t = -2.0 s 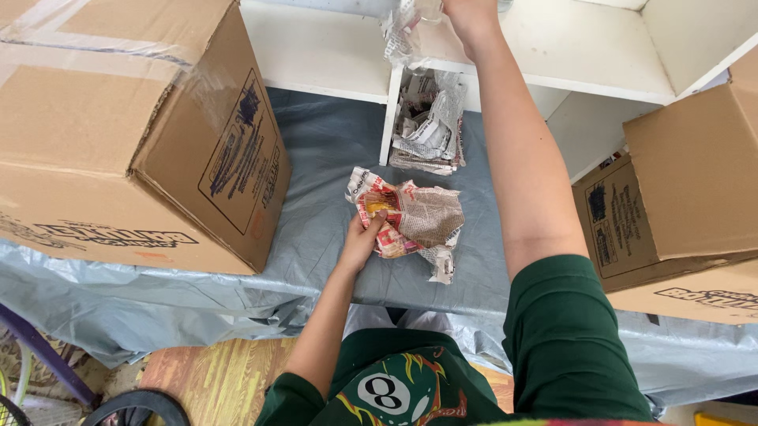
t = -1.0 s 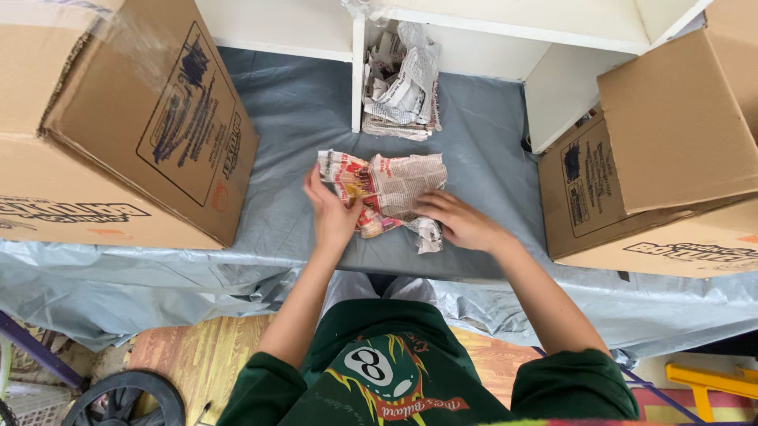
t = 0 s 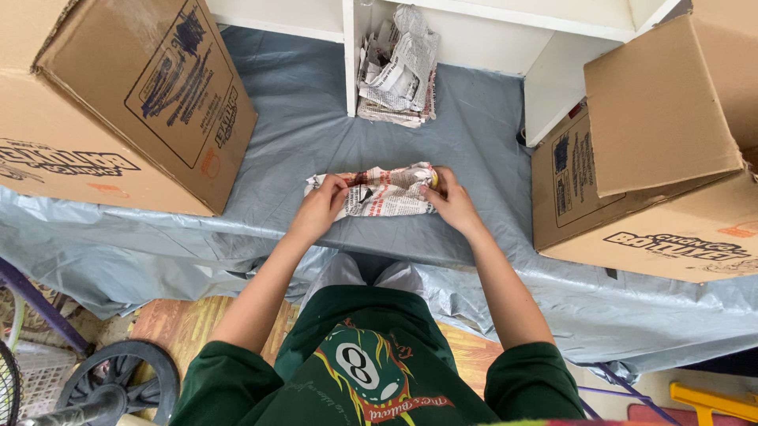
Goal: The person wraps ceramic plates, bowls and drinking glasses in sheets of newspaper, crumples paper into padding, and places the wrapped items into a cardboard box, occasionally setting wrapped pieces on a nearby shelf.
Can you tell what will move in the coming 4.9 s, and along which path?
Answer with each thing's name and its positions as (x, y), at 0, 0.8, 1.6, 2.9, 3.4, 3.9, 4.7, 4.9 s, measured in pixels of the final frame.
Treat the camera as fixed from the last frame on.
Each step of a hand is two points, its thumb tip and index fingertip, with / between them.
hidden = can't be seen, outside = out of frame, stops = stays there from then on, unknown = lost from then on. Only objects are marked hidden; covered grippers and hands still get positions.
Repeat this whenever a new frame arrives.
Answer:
newspaper sheet with red and yellow print: (377, 192) (374, 187) (379, 186) (380, 178) (384, 167) (380, 158) (439, 78) (389, 41)
left hand: (345, 191)/(341, 186) (381, 223)/(372, 191) (389, 206)/(393, 187) (369, 216)/(373, 180) (370, 158)/(360, 161) (384, 178)/(384, 156) (390, 108)/(385, 88) (389, 118)/(381, 95)
right hand: (425, 190)/(431, 179) (414, 197)/(406, 179) (379, 240)/(372, 219) (385, 219)/(380, 176) (397, 160)/(403, 167) (392, 176)/(390, 157) (438, 96)/(448, 62) (407, 47)/(393, 15)

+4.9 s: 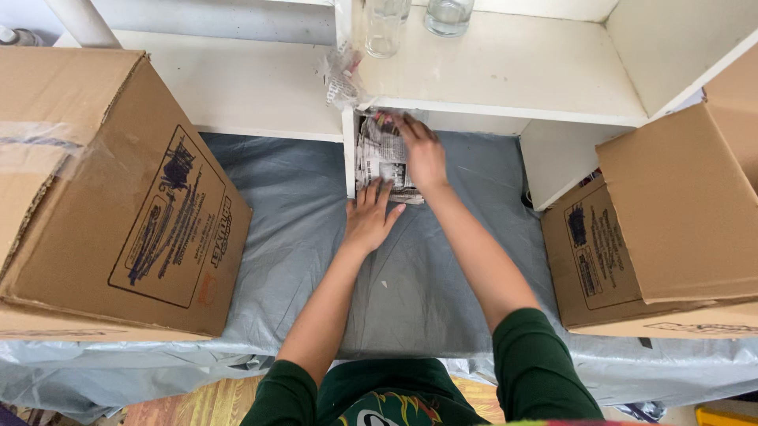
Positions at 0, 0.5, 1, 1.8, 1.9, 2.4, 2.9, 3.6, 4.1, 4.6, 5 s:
newspaper sheet with red and yellow print: (388, 122) (380, 126) (375, 127) (383, 122) (390, 124) (514, 196) stops
newspaper sheet with bold headline and orange photo: hidden hidden hidden hidden hidden hidden hidden hidden (745, 240) outside outside
left hand: (401, 207)/(389, 182) (400, 205)/(387, 181) (401, 210)/(387, 186) (398, 202)/(388, 182) (400, 206)/(391, 186) (429, 228)/(429, 207) outside outside outside outside (573, 274)/(612, 257)
right hand: (415, 138)/(399, 111) (388, 146)/(379, 127) (362, 154)/(364, 124) (372, 148)/(367, 117) (382, 164)/(379, 128) outside outside (655, 246)/(630, 208) (688, 245)/(661, 219) outside outside

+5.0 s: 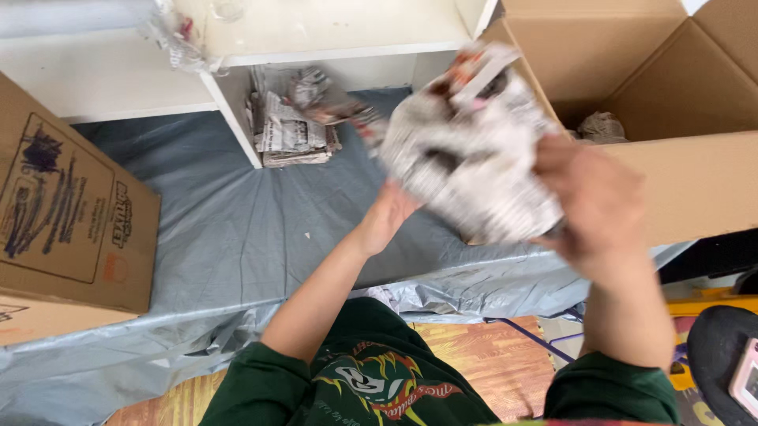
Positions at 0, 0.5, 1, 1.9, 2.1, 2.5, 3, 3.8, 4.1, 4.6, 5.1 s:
newspaper sheet with bold headline and orange photo: (471, 148) (331, 216) (323, 224) (313, 228) (320, 225) (322, 227) (362, 214) (332, 233) (312, 245) (340, 218) (312, 226)
pink plate: hidden hidden hidden (260, 204) (268, 224) (268, 224) (268, 224) (305, 234) (299, 219) (278, 218) (168, 168)
left hand: (395, 169)/(433, 152) (318, 227)/(307, 208) (303, 220)/(279, 206) (264, 239)/(258, 236) (257, 246)/(252, 244) (303, 245)/(290, 214) (323, 247)/(310, 234) (318, 274)/(287, 237) (313, 268)/(282, 232) (298, 258)/(279, 225) (273, 243)/(267, 231)
right hand: (511, 222)/(541, 178) (364, 227)/(359, 220) (355, 256)/(343, 233) (358, 227)/(367, 205) (363, 213)/(374, 201) (340, 211)/(334, 198) (361, 223)/(369, 217) (354, 212)/(355, 215) (356, 203)/(352, 199) (328, 203)/(317, 201) (233, 145)/(232, 146)

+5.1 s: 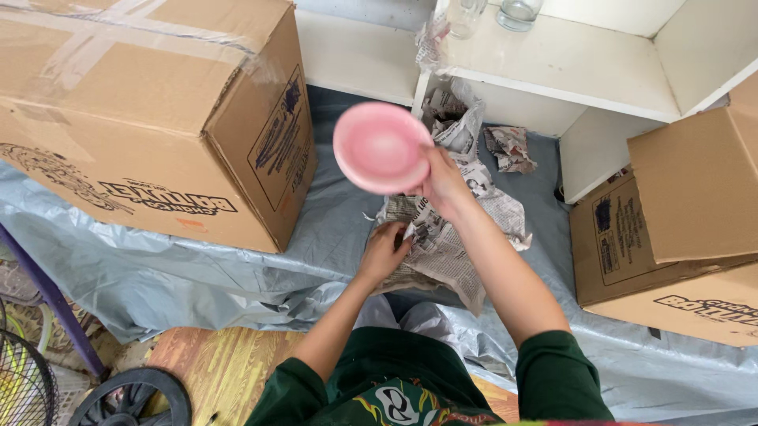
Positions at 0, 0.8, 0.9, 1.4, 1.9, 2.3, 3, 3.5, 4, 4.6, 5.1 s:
newspaper sheet with bold headline and orange photo: (450, 237) (421, 231) (418, 234) (426, 237) (426, 219) (435, 236) (446, 238) (438, 218) (434, 219) (433, 236) (440, 227)
pink plate: (383, 148) (373, 42) (378, 38) (381, 42) (375, 50) stops
left hand: (410, 239)/(407, 227) (404, 238)/(401, 231) (404, 238)/(401, 230) (404, 235)/(400, 230) (397, 236)/(387, 219) (395, 258)/(376, 223) (413, 260)/(407, 253) (401, 251)/(395, 252) (400, 253)/(380, 223) (452, 240)/(441, 241) (431, 232)/(421, 233)
right hand: (426, 145)/(416, 145) (379, 28)/(380, 50) (383, 24)/(393, 53) (368, 41)/(383, 43) (427, 228)/(422, 214) (453, 340)/(431, 279) (500, 235)/(503, 226) (435, 248)/(432, 222) (422, 268)/(429, 224) (440, 282)/(433, 272) (465, 229)/(474, 234)

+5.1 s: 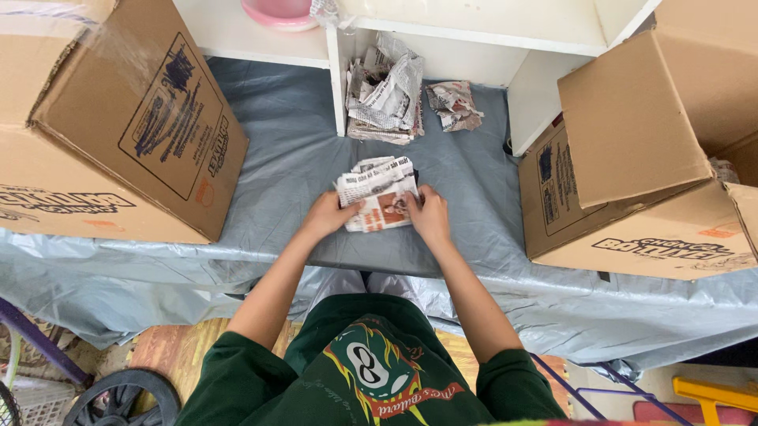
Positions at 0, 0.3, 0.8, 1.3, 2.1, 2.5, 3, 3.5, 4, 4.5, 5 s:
newspaper sheet with red and yellow print: (454, 105) (454, 105) (454, 105) (454, 105) (440, 91) (397, 61) (371, 72) (370, 68) (371, 65) (380, 67) (380, 67)
newspaper sheet with bold headline and orange photo: (378, 195) (388, 199) (482, 129) (381, 79) (379, 84) (371, 81) (379, 101) (377, 103) (375, 97) (378, 98) (385, 97)
left hand: (364, 202)/(359, 203) (367, 207)/(352, 205) (411, 138)/(400, 112) (392, 139)/(373, 116) (384, 122)/(374, 90) (384, 121)/(378, 90) (384, 122)/(375, 92) (385, 131)/(373, 104) (389, 126)/(372, 100) (403, 145)/(398, 117) (638, 210)/(665, 165)
right hand: (405, 195)/(416, 199) (406, 204)/(422, 197) (485, 151)/(496, 135) (357, 95)/(363, 56) (428, 106)/(451, 64) (392, 62)/(400, 36) (356, 44)/(355, 45) (353, 75)/(352, 55) (345, 73)/(348, 46) (459, 164)/(462, 120) (687, 167)/(688, 135)

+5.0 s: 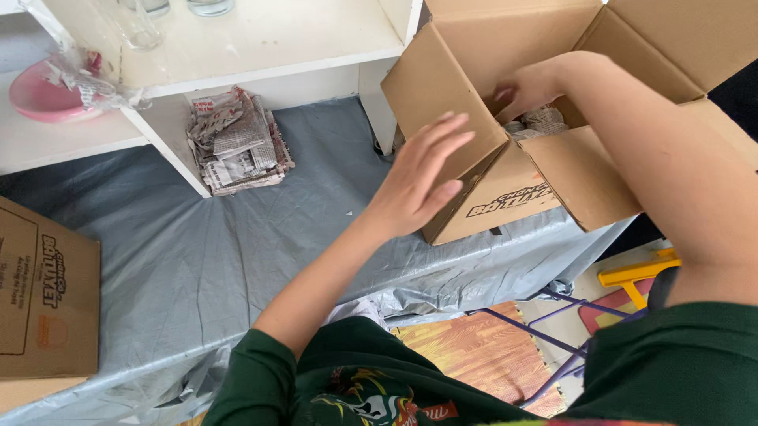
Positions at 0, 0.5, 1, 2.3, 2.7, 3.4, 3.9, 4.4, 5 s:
newspaper sheet with purple patch: hidden hidden hidden (511, 113) (519, 25) (282, 232) (281, 241) (277, 234) (284, 228)
left hand: (456, 186)/(462, 139) (543, 202)/(532, 140) (528, 195)/(526, 137) (531, 201)/(524, 145) (507, 184)/(523, 139) (255, 235)/(276, 223) (255, 262)/(239, 237) (224, 230)/(220, 231) (294, 256)/(287, 239)
right hand: (502, 123)/(495, 95) (444, 126)/(437, 125) (425, 120)/(421, 122) (453, 95)/(453, 98) (538, 20)/outside (310, 274)/(298, 258) (305, 239)/(306, 215) (316, 238)/(322, 224) (343, 233)/(339, 241)

